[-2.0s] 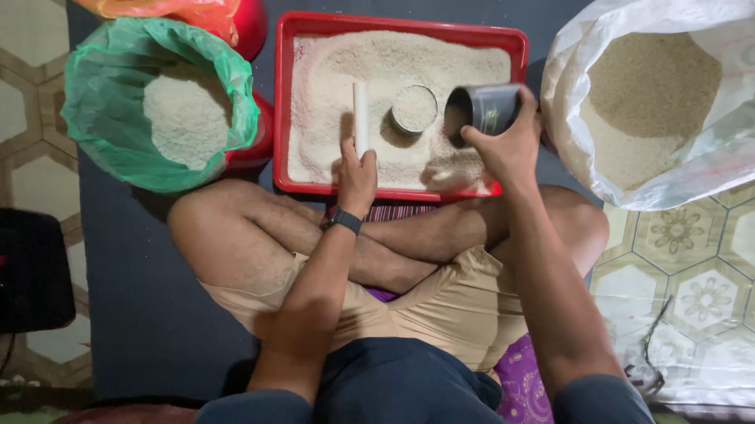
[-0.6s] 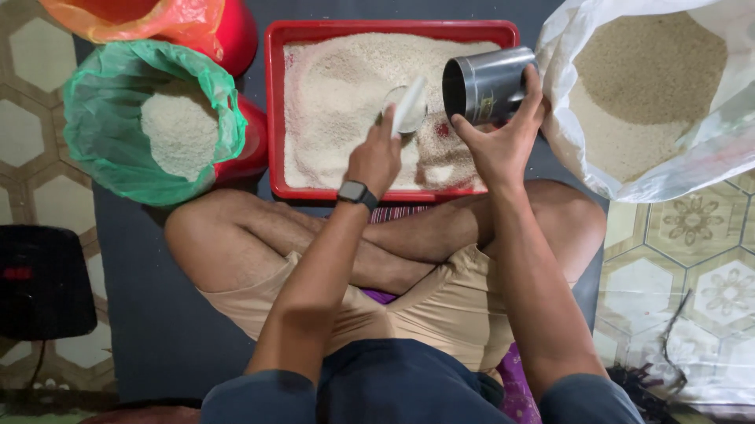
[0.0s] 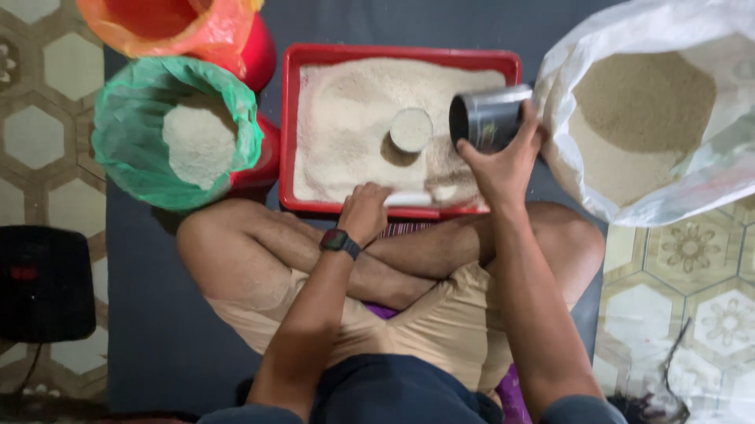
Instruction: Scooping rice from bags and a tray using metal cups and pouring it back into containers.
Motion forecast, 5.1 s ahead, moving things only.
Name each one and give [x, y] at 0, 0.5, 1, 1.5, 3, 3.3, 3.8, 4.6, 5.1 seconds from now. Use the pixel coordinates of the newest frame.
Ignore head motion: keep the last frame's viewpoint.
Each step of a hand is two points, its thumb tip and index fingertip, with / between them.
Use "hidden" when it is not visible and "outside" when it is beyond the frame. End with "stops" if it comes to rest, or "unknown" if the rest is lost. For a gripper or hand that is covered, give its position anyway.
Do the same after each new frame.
small shiny metal measuring cup: [410, 131] [413, 127] [398, 127] [221, 96] [174, 118] [174, 117] [177, 113] [180, 115] [185, 116]
larger dark metal cup with label: [491, 119] [477, 138] [475, 137] [465, 135] [470, 135] stops
left hand: [387, 208]/[393, 192] [427, 153]/[397, 101] [419, 142]/[380, 98] [256, 103]/[145, 61] [138, 120]/[123, 106] [136, 115]/[124, 102] [139, 114]/[128, 104] [143, 113]/[126, 107] [161, 114]/[125, 102]
right hand: [457, 146]/[526, 101] [447, 161]/[496, 115] [445, 158]/[494, 115] [437, 154]/[487, 110] [446, 154]/[490, 111] stops

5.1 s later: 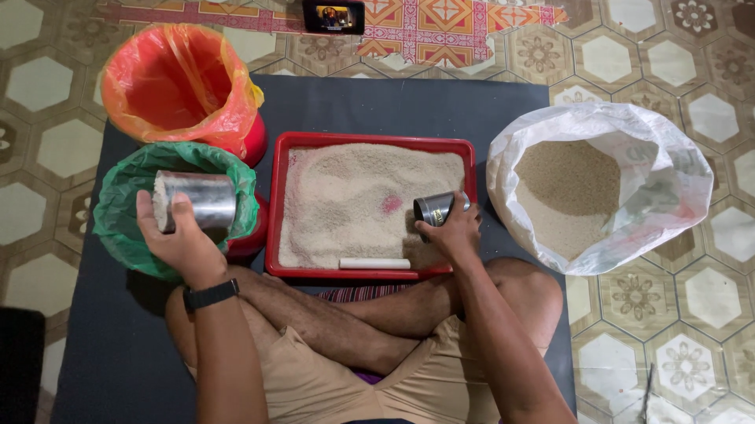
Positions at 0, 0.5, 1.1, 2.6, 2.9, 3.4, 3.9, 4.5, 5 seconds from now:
small shiny metal measuring cup: [196, 201] [296, 205] [346, 233] [354, 228] [357, 227] [359, 228] stops
larger dark metal cup with label: [440, 210] [439, 209] [444, 209] [458, 213] [459, 210] [461, 212] stops
left hand: [178, 200]/[144, 191] [293, 198]/[255, 180] [346, 216]/[320, 222] [374, 235]/[332, 210] [377, 242]/[333, 210] [379, 242]/[336, 210] [381, 240]/[338, 208] [379, 241]/[338, 209] [381, 241]/[345, 221]
right hand: [419, 225]/[456, 191] [417, 225]/[456, 193] [420, 226]/[455, 193] [431, 245]/[423, 229] [433, 234]/[429, 226] [445, 226]/[436, 215] [444, 234]/[431, 224] [446, 231]/[433, 225] [451, 219]/[448, 214]

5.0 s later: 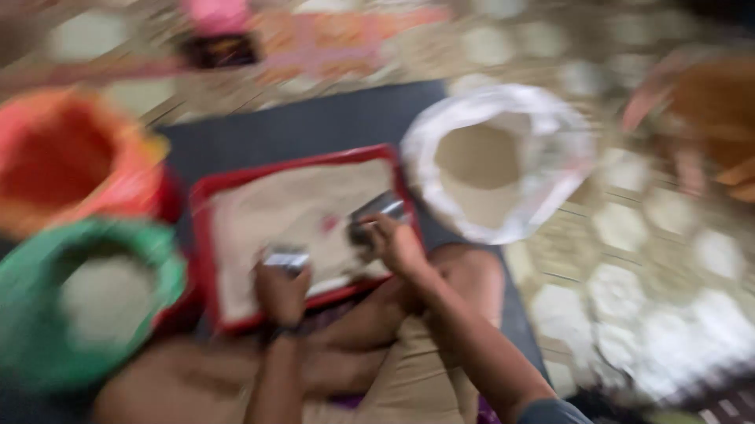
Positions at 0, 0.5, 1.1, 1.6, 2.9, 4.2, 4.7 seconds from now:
small shiny metal measuring cup: [285, 260] [294, 268] [295, 260] [287, 260] [240, 269] [274, 240] [326, 226]
larger dark metal cup with label: [379, 216] [382, 225] [382, 225] [382, 225] [375, 220] [342, 213] [361, 193]
left hand: [307, 266]/[265, 256] [316, 272]/[261, 263] [316, 275]/[267, 252] [314, 271]/[260, 252] [272, 269]/[210, 268] [270, 250]/[267, 239] [334, 249]/[333, 239]
right hand: [367, 227]/[363, 223] outside [402, 203]/[388, 187] [366, 245]/[364, 262] [355, 249]/[383, 201] [348, 226]/[365, 195] [359, 214]/[395, 173]

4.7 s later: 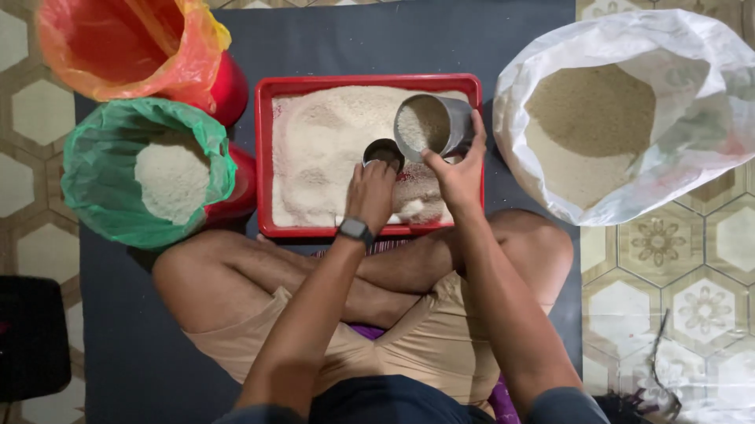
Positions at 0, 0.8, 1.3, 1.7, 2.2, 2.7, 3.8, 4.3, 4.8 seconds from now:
larger dark metal cup with label: [433, 126] [425, 129] [425, 130] [423, 131] [423, 130] [422, 131] [420, 132] [418, 133] [411, 135]
white leveling tube: [394, 219] [394, 219] [394, 219] [394, 219] [394, 219] [394, 219] [394, 219] [364, 210] [333, 192]
left hand: [392, 182]/[393, 171] [386, 223]/[388, 192] [386, 224]/[386, 190] [385, 225]/[387, 187] [388, 226]/[377, 223] [385, 229]/[376, 223] [374, 230]/[375, 219] [356, 219]/[360, 204] [332, 207]/[327, 188]
right hand: [424, 151]/[480, 109] [402, 168]/[460, 110] [404, 167]/[455, 114] [400, 168]/[451, 114] [401, 170]/[450, 116] [400, 171]/[448, 120] [400, 172]/[443, 122] [404, 177]/[437, 124] [402, 170]/[420, 133]

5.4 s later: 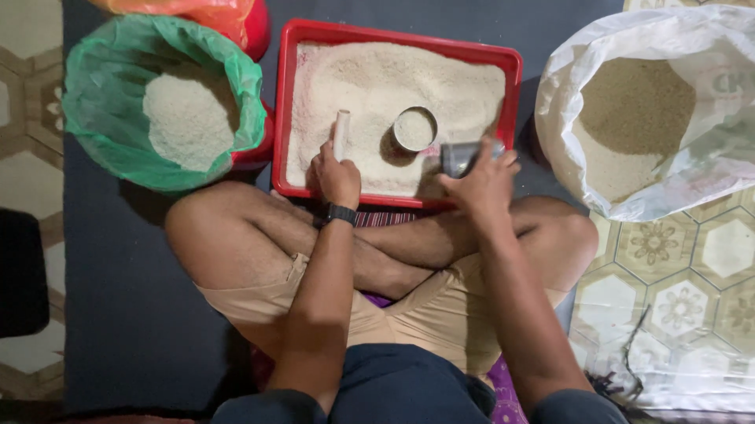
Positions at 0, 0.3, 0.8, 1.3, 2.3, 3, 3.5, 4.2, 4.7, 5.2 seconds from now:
larger dark metal cup with label: [470, 159] [424, 172] [404, 164] [455, 126] [451, 67] [470, 105] [478, 104] [478, 101] [482, 101] [476, 110]
white leveling tube: [341, 137] [339, 141] [360, 138] [352, 137] [364, 126] [397, 87] [401, 112] [393, 122] [394, 82] [392, 162]
left hand: [343, 165]/[334, 143] [349, 165]/[338, 148] [376, 158]/[369, 146] [368, 151]/[355, 134] [372, 147]/[366, 133] [381, 105]/[388, 79] [376, 126]/[390, 105] [366, 136]/[382, 118] [380, 95]/[390, 76] [375, 167]/[387, 158]
right hand: [441, 180]/[485, 137] [388, 188]/[444, 157] [380, 183]/[427, 149] [432, 149]/[498, 105] [434, 122]/[471, 50] [445, 132]/[504, 82] [455, 119]/[515, 84] [463, 113]/[514, 89] [461, 115]/[514, 89] [452, 124]/[507, 94]

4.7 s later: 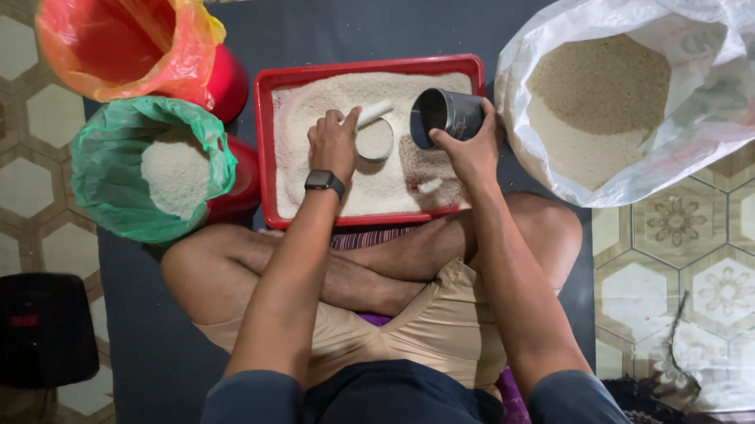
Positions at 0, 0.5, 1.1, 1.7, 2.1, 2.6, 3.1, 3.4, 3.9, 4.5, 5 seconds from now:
small shiny metal measuring cup: [374, 139] [374, 139] [384, 134] [278, 140] [164, 156] [140, 157] [121, 159] [118, 158] [141, 152] [202, 141] [336, 169]
larger dark metal cup with label: [448, 118] [445, 127] [452, 136] [445, 134] [442, 138] [443, 139] [442, 139] [443, 140] [438, 142] [442, 143] [446, 103]
white leveling tube: [367, 115] [383, 188] [380, 202] stops
left hand: [352, 131]/[359, 111] [362, 197]/[374, 186] [401, 152]/[368, 113] [308, 145]/[233, 109] [143, 146]/[84, 141] [90, 163]/[79, 147] [65, 163]/[79, 147] [51, 168]/[83, 145] [83, 156]/[96, 140] [170, 128]/[136, 126] [330, 151]/[307, 159]
right hand: [428, 135]/[480, 99] [423, 145]/[474, 106] [429, 165]/[465, 113] [422, 162]/[459, 112] [420, 164]/[456, 115] [425, 165]/[455, 112] [424, 166]/[455, 113] [425, 166]/[457, 114] [420, 164]/[454, 114] [420, 159]/[460, 117] [428, 135]/[458, 79]

